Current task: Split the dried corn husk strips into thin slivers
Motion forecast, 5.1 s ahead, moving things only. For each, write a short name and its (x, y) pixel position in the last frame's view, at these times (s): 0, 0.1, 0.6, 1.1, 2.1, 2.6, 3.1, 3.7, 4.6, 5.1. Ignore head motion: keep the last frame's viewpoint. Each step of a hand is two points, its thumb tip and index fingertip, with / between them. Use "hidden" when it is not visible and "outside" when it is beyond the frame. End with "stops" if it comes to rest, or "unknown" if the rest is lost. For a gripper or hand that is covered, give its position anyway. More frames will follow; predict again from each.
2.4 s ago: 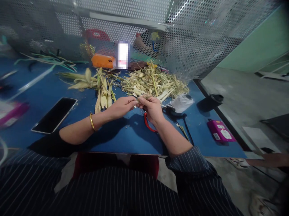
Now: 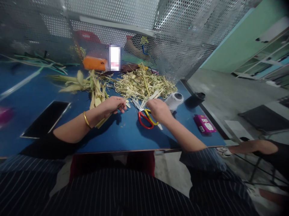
bundle of corn husk strips: (110, 115) (111, 118) (116, 125) (112, 120) (105, 111) (105, 112) (104, 111) stops
red and yellow scissors: (144, 115) (144, 115) (144, 115) (144, 115) (151, 119) (161, 114) (163, 121) (161, 115) (163, 118) (161, 114)
white thread spool in plastic wrap: (174, 101) (174, 101) (174, 101) (168, 101) (173, 102) stops
left hand: (127, 103)/(125, 106) (129, 105)/(126, 107) (130, 111)/(129, 112) (127, 104)/(126, 105) (119, 94)/(117, 95) (118, 92)/(117, 95) (117, 91)/(116, 94) stops
right hand: (150, 106)/(147, 108) (142, 113)/(141, 114) (126, 130)/(127, 129) (167, 98)/(174, 97) (151, 122)/(148, 117) (166, 109)/(158, 114) (164, 116)/(158, 118) (163, 109)/(158, 114) (165, 114)/(159, 116) (163, 108)/(158, 112)

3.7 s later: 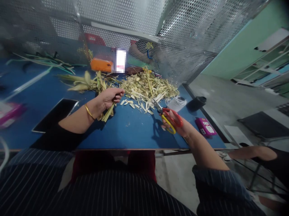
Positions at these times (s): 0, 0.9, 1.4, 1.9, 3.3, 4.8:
bundle of corn husk strips: (111, 110) (110, 109) (110, 109) (108, 109) (137, 111) (126, 106)
red and yellow scissors: (166, 116) (167, 119) (166, 115) (157, 120) stops
left hand: (123, 92)/(123, 93) (122, 90)/(121, 92) (123, 91)/(122, 93) (125, 93)/(123, 96) (133, 111)/(132, 115) (138, 98)/(136, 107)
right hand: (168, 110)/(162, 115) (169, 115)/(162, 117) (168, 109)/(162, 113) (157, 120)/(161, 119) (141, 100)/(143, 103) (139, 97)/(145, 104)

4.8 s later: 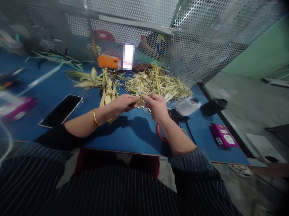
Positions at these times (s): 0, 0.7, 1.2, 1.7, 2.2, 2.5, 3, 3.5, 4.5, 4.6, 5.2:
bundle of corn husk strips: (129, 106) (120, 112) (122, 113) (116, 113) (114, 111) (120, 114) (119, 108) (145, 101) (111, 102) stops
left hand: (142, 98)/(139, 108) (138, 95)/(138, 101) (140, 101)/(138, 106) (137, 97)/(135, 103) (134, 92)/(134, 98) (138, 98)/(137, 103) (138, 98)/(137, 104) (141, 102)/(139, 109) (132, 91)/(132, 97) (133, 93)/(132, 98) (133, 97)/(133, 100)
right hand: (143, 96)/(150, 104) (145, 98)/(145, 103) (143, 98)/(144, 103) (144, 102)/(147, 106) (147, 97)/(149, 103) (144, 99)/(146, 104) (159, 89)/(161, 96) (149, 96)/(151, 101) (137, 108)/(136, 112) (136, 109)/(134, 112) (136, 115)/(137, 120)

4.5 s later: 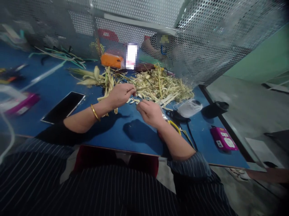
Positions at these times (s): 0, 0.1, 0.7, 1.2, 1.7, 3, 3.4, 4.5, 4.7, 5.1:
bundle of corn husk strips: (113, 100) (112, 100) (111, 99) (147, 103) (110, 98) (117, 106) (116, 108) (114, 100) (113, 101) (116, 108)
left hand: (135, 91)/(134, 96) (135, 92)/(134, 98) (135, 96)/(135, 100) (142, 103)/(141, 107) (136, 95)/(136, 97) (139, 94)/(138, 97) (138, 95)/(139, 97) (140, 100)/(142, 101) (138, 96)/(140, 97) (136, 91)/(137, 93)
right hand: (139, 108)/(138, 111) (138, 108)/(136, 111) (138, 114)/(139, 119) (157, 90)/(159, 97) (137, 111)/(137, 115) (146, 97)/(147, 101) (142, 103)/(139, 108) (160, 91)/(158, 97) (161, 93)/(162, 96) (167, 89)/(166, 92)

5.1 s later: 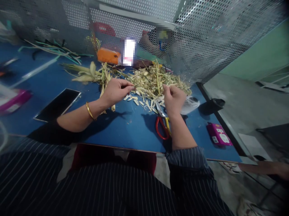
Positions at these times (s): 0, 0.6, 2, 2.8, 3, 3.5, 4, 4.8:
bundle of corn husk strips: (113, 105) (113, 104) (111, 101) (117, 109) (118, 114) (125, 116) (127, 118) (123, 121)
left hand: (133, 88)/(134, 90) (136, 89)/(136, 92) (135, 96)/(136, 98) (139, 95)/(138, 97) (137, 98)/(137, 100) (136, 98)/(140, 99) (137, 100)/(139, 100) (138, 106)/(138, 104)
right hand: (165, 86)/(164, 89) (146, 95)/(147, 99) (140, 102)/(137, 107) (146, 93)/(146, 99) (142, 97)/(141, 105) (143, 96)/(144, 98) (138, 103)/(137, 105) (138, 105)/(140, 106)

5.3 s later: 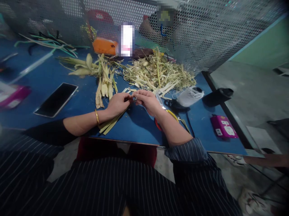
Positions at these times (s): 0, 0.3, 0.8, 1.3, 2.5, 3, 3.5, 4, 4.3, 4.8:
right hand: (134, 96)/(134, 97) (136, 102)/(132, 101) (136, 101)/(136, 97) (134, 103)/(137, 106) (133, 96)/(134, 100) (139, 98)/(135, 95) (138, 99)/(137, 100) (135, 97)/(135, 96) (136, 100)/(132, 98) (136, 100)/(133, 99)

